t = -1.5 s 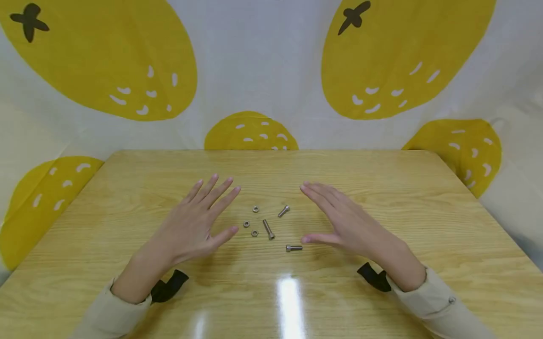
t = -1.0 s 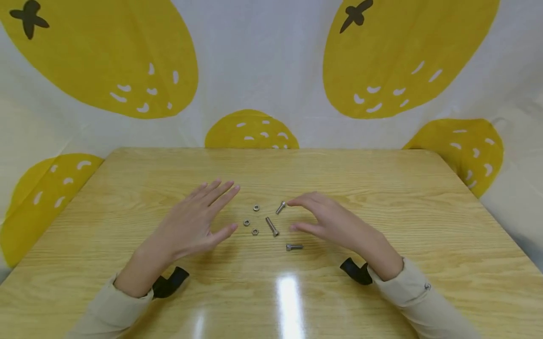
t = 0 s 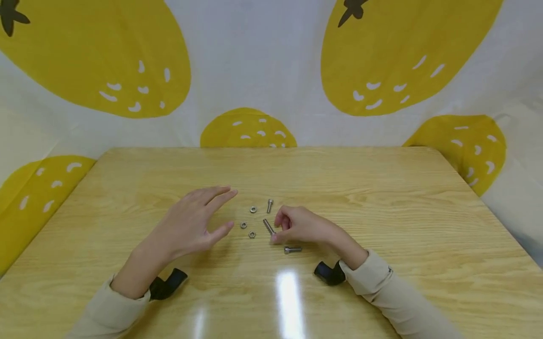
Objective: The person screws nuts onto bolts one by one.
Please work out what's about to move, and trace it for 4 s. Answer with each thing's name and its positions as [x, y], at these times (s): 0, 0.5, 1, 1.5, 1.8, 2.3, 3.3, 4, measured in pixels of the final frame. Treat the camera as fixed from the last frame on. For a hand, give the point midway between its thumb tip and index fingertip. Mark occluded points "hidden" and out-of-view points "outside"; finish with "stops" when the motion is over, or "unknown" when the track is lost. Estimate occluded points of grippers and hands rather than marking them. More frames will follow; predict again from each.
long silver bolt: [270, 228] [270, 227] [276, 228] [284, 217] [291, 209] [297, 204] stops
left hand: [232, 210] [234, 211] [236, 214] [241, 211] [248, 206] [255, 213] [260, 199] [257, 195]
right hand: [273, 235] [276, 235] [280, 229] [289, 218] [297, 211] [303, 205] stops

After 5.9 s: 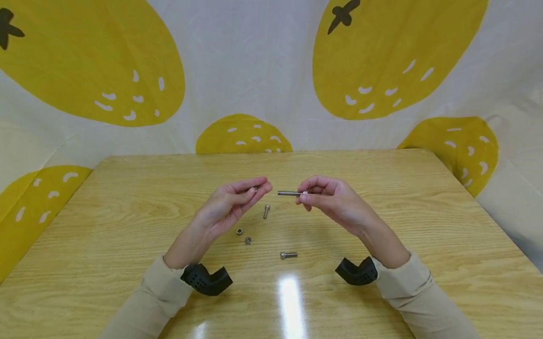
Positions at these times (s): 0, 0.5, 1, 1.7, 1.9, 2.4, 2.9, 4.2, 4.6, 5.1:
silver hex nut: [255, 188] [254, 185] [264, 188] [271, 189] [272, 190] [270, 193] [270, 193] [270, 192] [269, 195] [270, 197]
left hand: [258, 184] [257, 183] [259, 190] [269, 189] [270, 191] [269, 195] [273, 197] [269, 191] [270, 198] [269, 197]

